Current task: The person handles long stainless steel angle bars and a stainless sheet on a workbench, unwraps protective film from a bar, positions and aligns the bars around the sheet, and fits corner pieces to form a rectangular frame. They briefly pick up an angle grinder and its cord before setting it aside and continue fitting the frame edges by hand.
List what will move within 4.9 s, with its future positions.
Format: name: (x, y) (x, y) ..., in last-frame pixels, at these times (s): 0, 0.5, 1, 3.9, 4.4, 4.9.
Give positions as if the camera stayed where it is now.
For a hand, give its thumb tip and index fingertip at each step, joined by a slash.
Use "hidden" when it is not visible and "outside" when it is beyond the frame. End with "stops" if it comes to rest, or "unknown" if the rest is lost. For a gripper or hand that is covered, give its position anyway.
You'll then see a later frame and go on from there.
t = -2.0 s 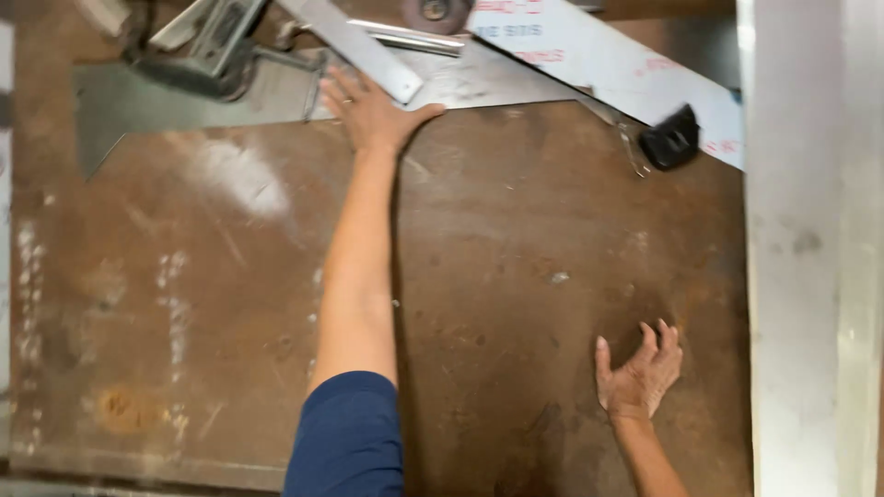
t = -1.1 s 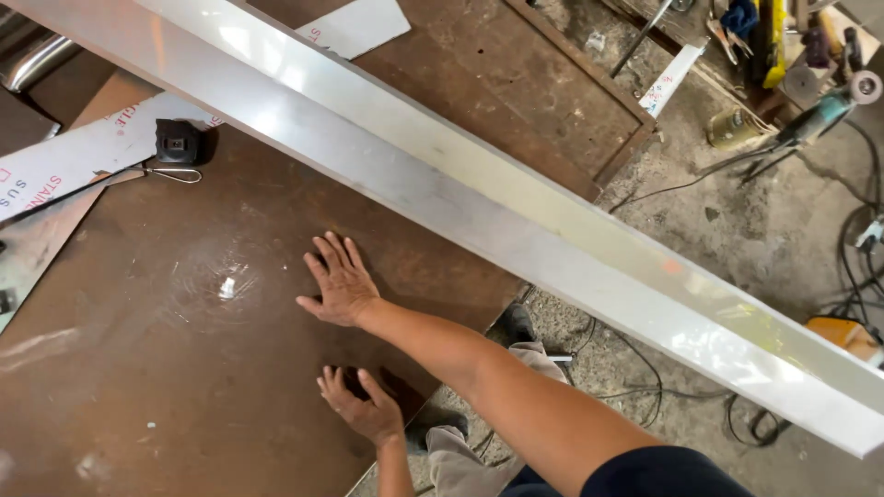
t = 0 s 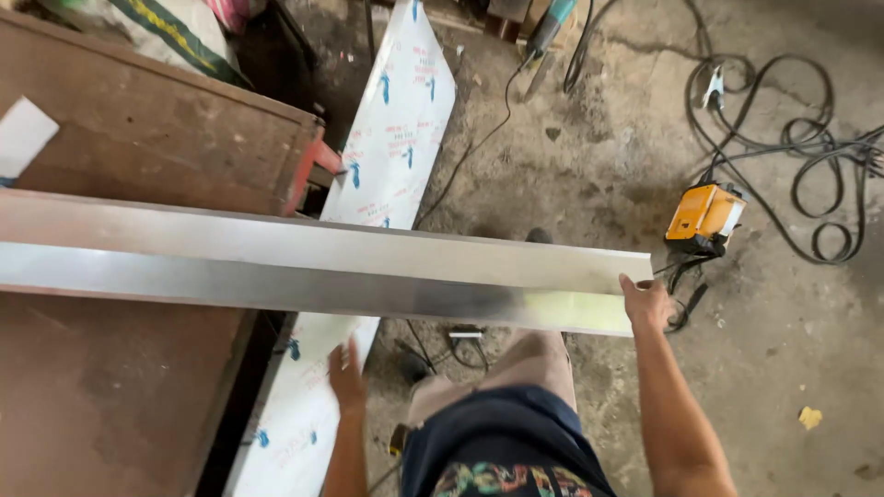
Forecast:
long stainless steel angle bar: (304, 262) (282, 209) (269, 178) outside hidden hidden
blue-green broom with metal handle: hidden hidden hidden (40, 464) outside outside
left hand: (344, 359)/(335, 354) (398, 217)/(401, 233) (370, 190)/(382, 206) unknown
right hand: (620, 283)/(646, 292) (614, 139)/(631, 153) (549, 90)/(567, 100) (124, 435)/(90, 428) outside outside

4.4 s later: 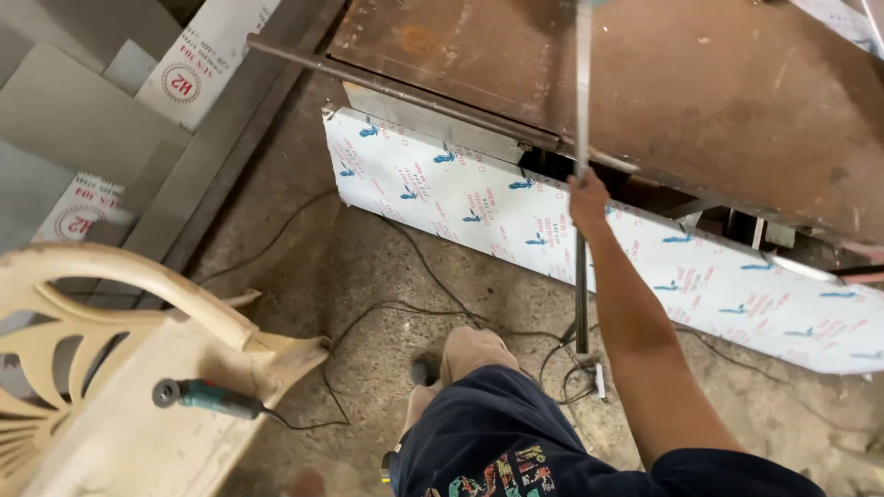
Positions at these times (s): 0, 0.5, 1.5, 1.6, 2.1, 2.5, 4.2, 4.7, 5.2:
blue-green broom with metal handle: (583, 138) (543, 129) (507, 70) (488, 90) (467, 126) (299, 39) (44, 123) (107, 155) (107, 155)
left hand: (284, 452)/(288, 445) (265, 377)/(262, 377) (169, 232)/(167, 246) (171, 230)/(159, 248) (155, 218)/(165, 214) (202, 164)/(209, 169) (93, 124)/(86, 119) unknown
right hand: (574, 175)/(582, 168) (519, 163)/(537, 153) (449, 110)/(477, 98) (433, 126)/(459, 113) (400, 152)/(433, 139) (260, 178)/(292, 155) (416, 300)/(428, 302) (393, 339)/(396, 341) (365, 365)/(378, 360)

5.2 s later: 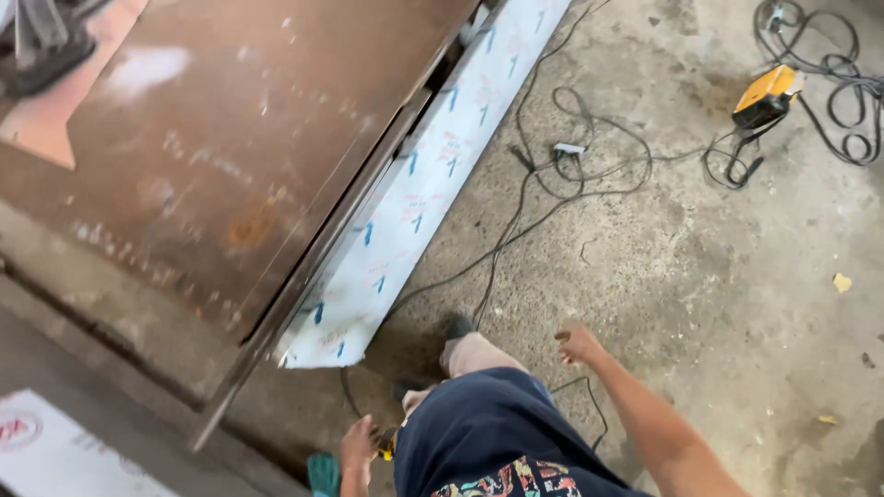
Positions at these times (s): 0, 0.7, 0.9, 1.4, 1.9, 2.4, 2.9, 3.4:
long film-backed stainless steel tray panel: (435, 173) (435, 173) (435, 173) (435, 173) (435, 173) (435, 173) outside (519, 62)
left hand: (366, 417)/(369, 417) (391, 289)/(394, 300) (441, 207)/(441, 218) (500, 100)/(492, 112) (604, 99)/(602, 114) (614, 86)/(612, 103) (608, 63)/(604, 76) (548, 76)/(522, 77)
right hand: (561, 349)/(554, 338) (586, 307)/(582, 303) (605, 241)/(600, 243) (655, 1)/(650, 7) outside outside outside outside

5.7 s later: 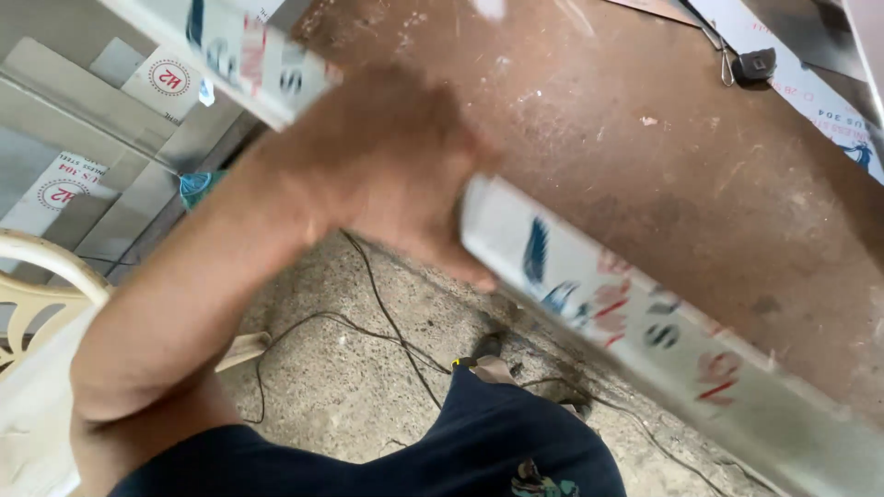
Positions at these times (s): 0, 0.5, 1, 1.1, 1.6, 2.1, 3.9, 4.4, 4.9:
long film-backed stainless steel tray panel: (532, 262) (520, 231) (508, 278) (524, 275) (533, 272) (554, 275) (639, 200) (607, 184) (578, 171)
left hand: (475, 289)/(458, 203) (440, 209)/(405, 155) (395, 314)/(380, 305) (392, 325)/(386, 299) (462, 372)/(455, 329) (498, 381)/(482, 344) (631, 140)/(589, 43) unknown

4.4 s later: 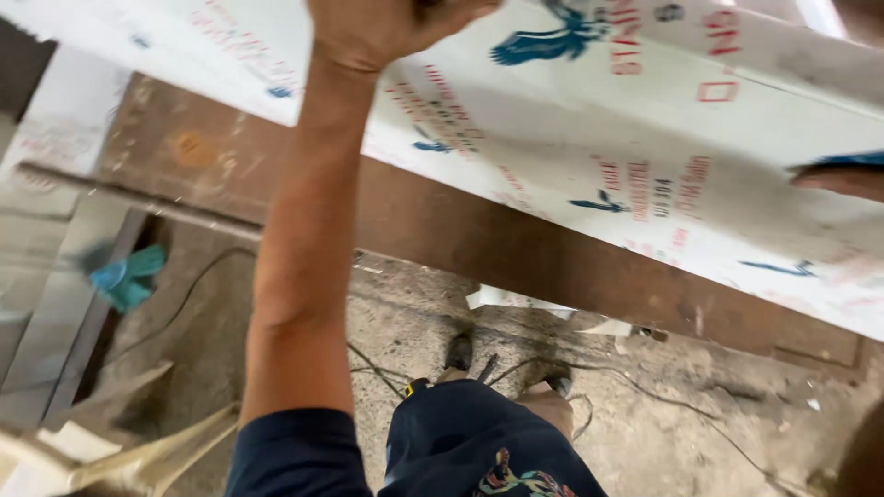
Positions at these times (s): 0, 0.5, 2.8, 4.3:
long film-backed stainless steel tray panel: (549, 135) (536, 124) (710, 332) (722, 291)

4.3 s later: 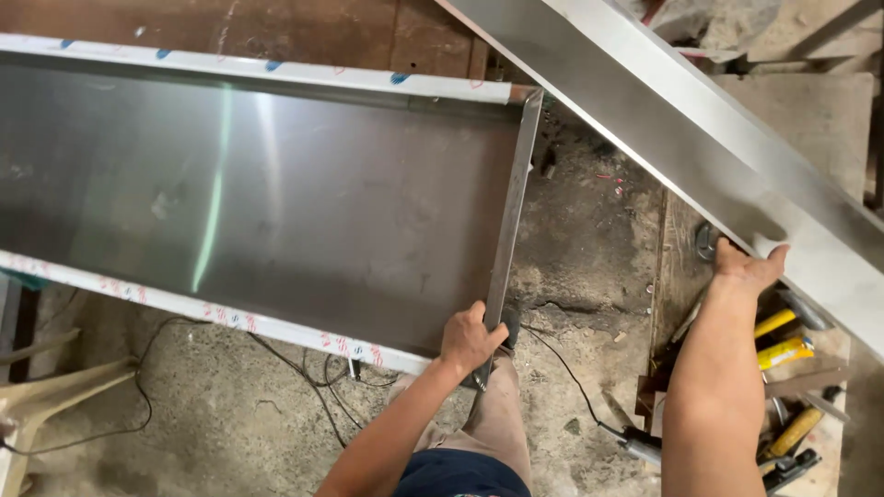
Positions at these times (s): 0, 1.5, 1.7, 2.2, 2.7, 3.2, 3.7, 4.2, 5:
long stainless steel angle bar: (670, 127) (78, 216) (78, 216) (78, 216) (78, 216) (78, 216) (78, 216) hidden hidden
long film-backed stainless steel tray panel: (249, 207) (226, 185) (222, 171) (236, 178) (230, 170) (209, 138) (214, 182) (141, 144) (123, 27)
left hand: (502, 325)/(482, 324) (205, 256)/(212, 265) (185, 246)/(188, 254) (188, 256)/(196, 267) (195, 252)/(221, 258) (268, 462)/(268, 471) (192, 465)/(201, 462) (167, 400)/(176, 401) outside
right hand: (792, 241)/(772, 211) (507, 316)/(532, 319) (476, 288)/(493, 289) (477, 272)/(504, 264) (471, 264)/(498, 258) (458, 248)/(492, 243) (406, 267)/(439, 245) (253, 196)/(272, 169) (173, 19)/(201, 2)

